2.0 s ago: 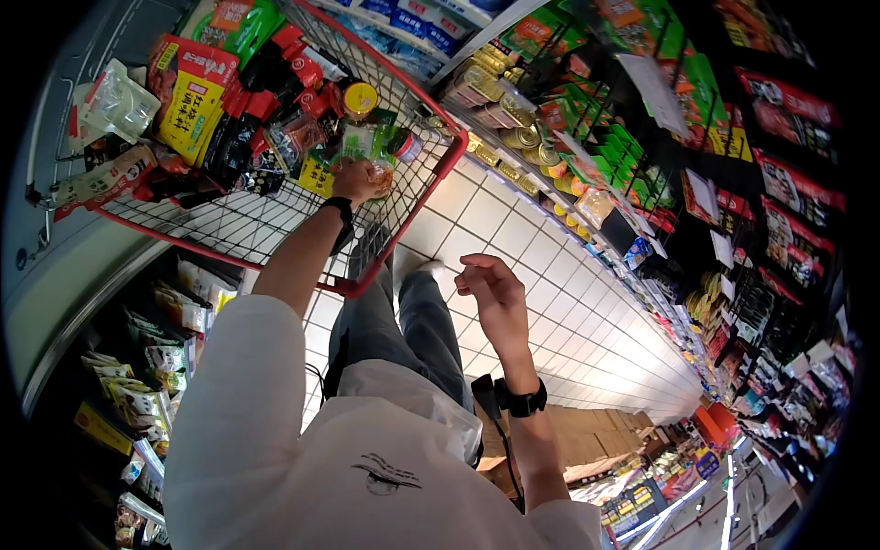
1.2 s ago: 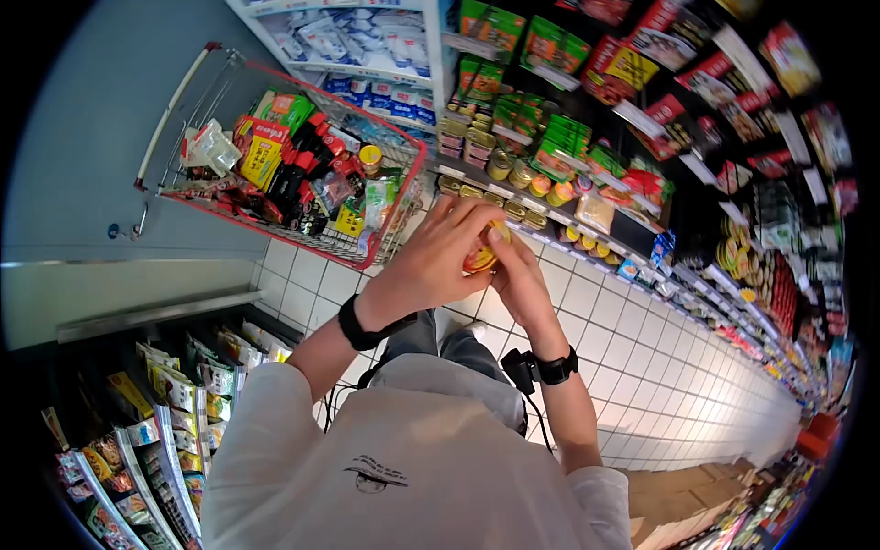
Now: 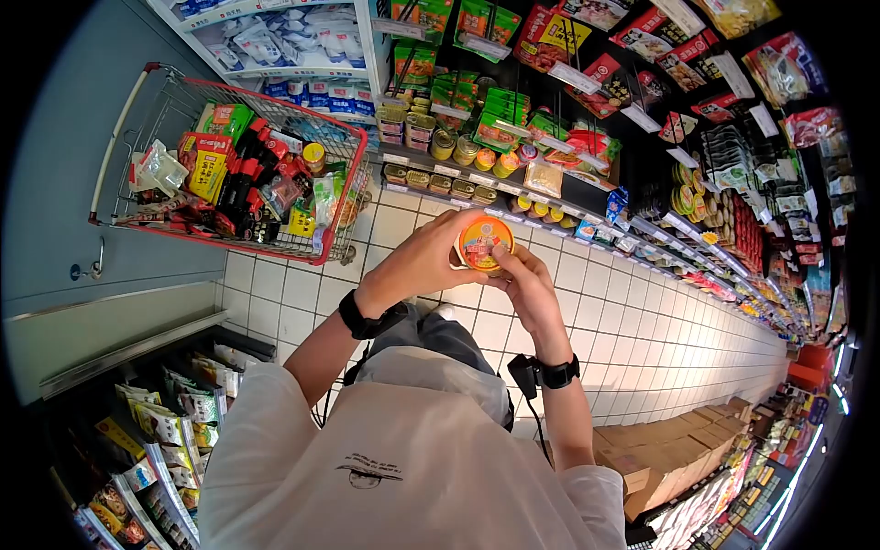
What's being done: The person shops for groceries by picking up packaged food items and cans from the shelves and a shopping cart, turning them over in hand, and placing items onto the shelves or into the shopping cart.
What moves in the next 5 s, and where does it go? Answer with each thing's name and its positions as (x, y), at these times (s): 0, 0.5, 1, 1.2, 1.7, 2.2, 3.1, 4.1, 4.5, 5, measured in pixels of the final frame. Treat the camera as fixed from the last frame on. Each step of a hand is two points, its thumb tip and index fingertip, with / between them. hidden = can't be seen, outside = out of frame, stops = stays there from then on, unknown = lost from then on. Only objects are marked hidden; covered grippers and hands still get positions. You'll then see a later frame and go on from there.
yellow can with orange lid: (484, 243) (489, 202) (521, 165) (502, 168) (481, 162) (482, 152) (483, 151) stops
left hand: (485, 276)/(487, 209) (488, 231)/(488, 181) (519, 184)/(516, 152) (500, 182)/(498, 158) (473, 170)/(478, 152) (476, 159)/(480, 142) (477, 158)/(482, 147) (477, 184)/(474, 186) (433, 221)/(433, 224) (394, 237)/(393, 236)
right hand: (500, 247)/(488, 245) (488, 219)/(498, 198) (519, 184)/(524, 166) (500, 183)/(506, 167) (478, 172)/(489, 159) (480, 163)/(491, 152) (478, 168)/(490, 154) (483, 183)/(478, 191) (435, 210)/(436, 228) (413, 226)/(408, 234)

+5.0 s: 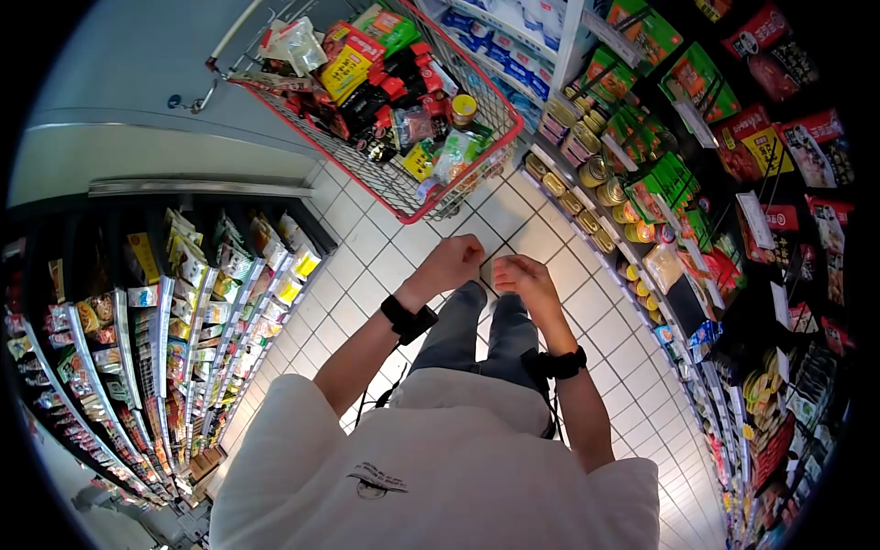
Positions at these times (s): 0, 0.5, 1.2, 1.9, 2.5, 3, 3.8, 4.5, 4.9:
red and white pull-tab can: (431, 184) (431, 184) hidden hidden (443, 114) (475, 88) (529, 49) (469, 28) (456, 53)
left hand: (479, 256)/(480, 254) (384, 156)/(382, 158) (426, 155)/(411, 162) (423, 163)/(411, 161) (424, 93)/(427, 97) (439, 58)/(447, 47) (511, 34)/outside (431, 8)/outside (430, 33)/(444, 18)
right hand: (503, 260)/(495, 262) (470, 198)/(463, 193) (445, 92)/(447, 97) (427, 86)/(431, 92) (438, 74)/(445, 69) (476, 86)/(466, 11) (476, 53)/outside (422, 23)/outside (433, 32)/(447, 0)

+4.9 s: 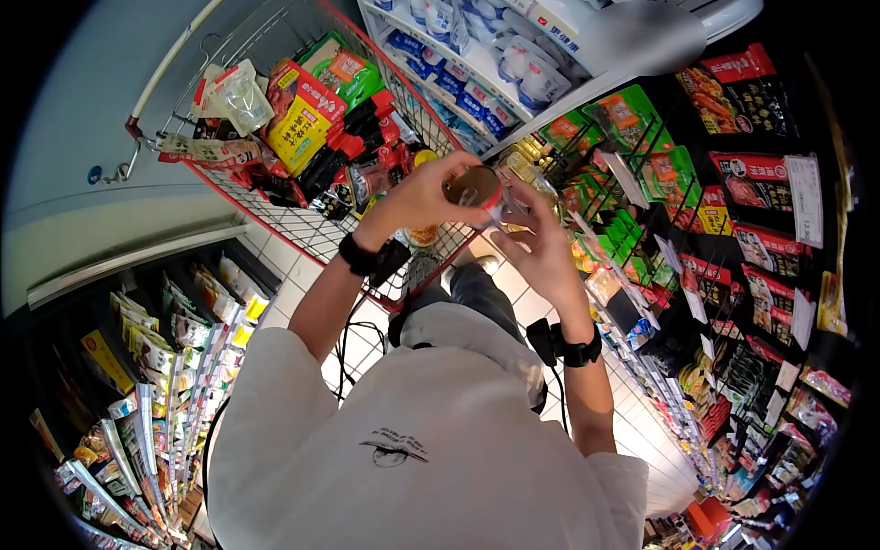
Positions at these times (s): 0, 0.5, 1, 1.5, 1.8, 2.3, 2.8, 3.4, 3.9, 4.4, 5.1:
red and white pull-tab can: (476, 192) (418, 224) hidden hidden hidden hidden hidden hidden hidden hidden hidden
green-label can with red lid: (450, 207) (450, 207) (450, 207) (450, 207) (451, 202) (442, 198) (442, 195) (447, 232) (463, 244) (495, 213) (450, 196)
left hand: (484, 225)/(482, 173) (423, 235)/(403, 201) (428, 240)/(409, 203) (440, 236)/(430, 215) (467, 194)/(447, 195) (454, 190)/(434, 179) (457, 208)/(442, 178) (429, 310)/(428, 216) (463, 321)/(470, 220) (497, 277)/(491, 164) (455, 241)/(444, 157)
right hand: (493, 236)/(509, 183) (499, 246)/(500, 228) (499, 245)/(498, 231) (515, 234)/(512, 224) (518, 237)/(516, 225) (533, 250)/(533, 237) (488, 255)/(496, 233) (425, 287)/(430, 202) (493, 320)/(451, 207) (533, 242)/(507, 166) (460, 230)/(473, 164)

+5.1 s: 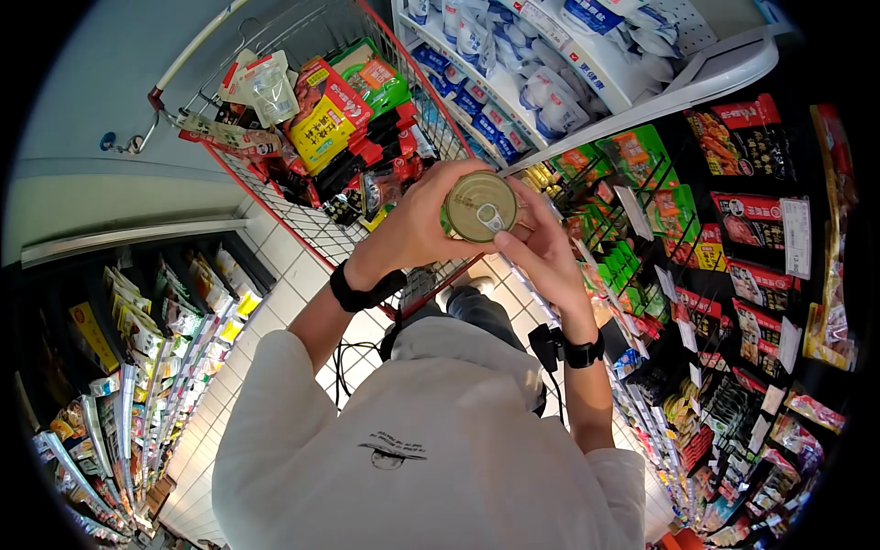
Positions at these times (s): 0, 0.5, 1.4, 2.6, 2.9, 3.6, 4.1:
green-label can with red lid: (480, 208) (440, 204) (443, 224) hidden hidden (451, 232) (451, 232)
red and white pull-tab can: hidden hidden hidden (607, 313) (607, 313) (607, 313) (598, 297)
left hand: (491, 248)/(491, 169) (443, 222)/(440, 180) (439, 228)/(449, 209) (560, 436)/(554, 435) (571, 425)/(574, 425) (595, 326)/(601, 321) (591, 301)/(602, 291)
right hand: (496, 238)/(510, 180) (494, 240)/(496, 222) (511, 274)/(512, 259) (583, 457)/(579, 453) (601, 441)/(598, 436) (604, 353)/(602, 348) (585, 323)/(582, 318)

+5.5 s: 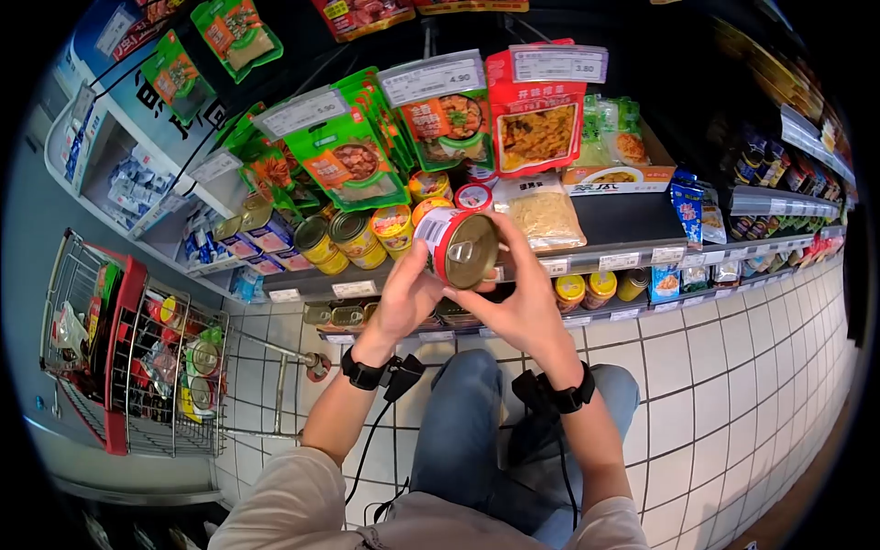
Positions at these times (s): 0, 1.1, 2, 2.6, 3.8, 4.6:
red and white pull-tab can: (457, 246) (435, 299) (483, 189) (486, 176) (468, 186) (468, 186)
left hand: (425, 239)/(477, 227) (443, 343)/(394, 274) (488, 213)/(484, 161) (492, 198)/(470, 167) (424, 362)/(430, 345) (189, 413)/(192, 407)
right hand: (455, 294)/(490, 214) (467, 331)/(448, 244) (538, 230)/(540, 216) (584, 210)/(581, 202) (474, 272)/(470, 284) (228, 388)/(228, 380)

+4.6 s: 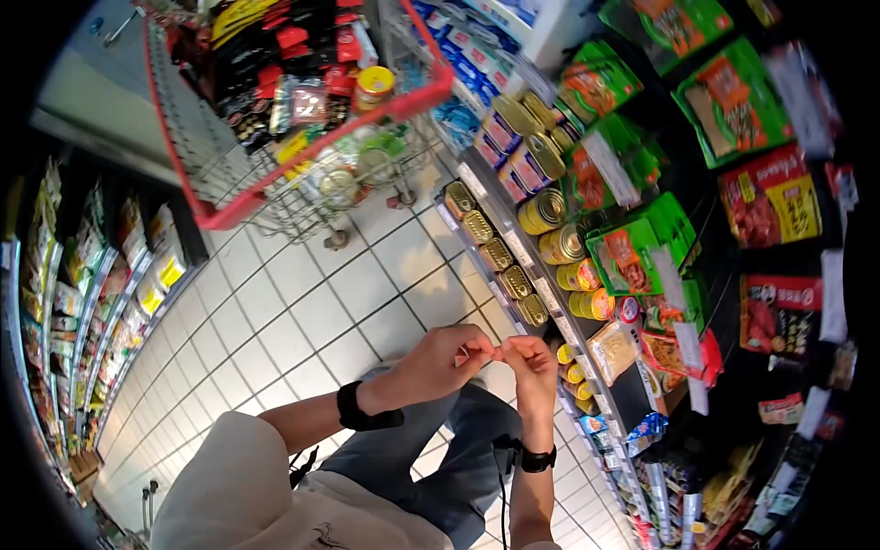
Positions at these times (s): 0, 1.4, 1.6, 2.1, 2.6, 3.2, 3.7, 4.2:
red and white pull-tab can: (337, 187) (337, 187) (337, 187) (337, 187) (337, 187) (330, 164) (323, 143) outside

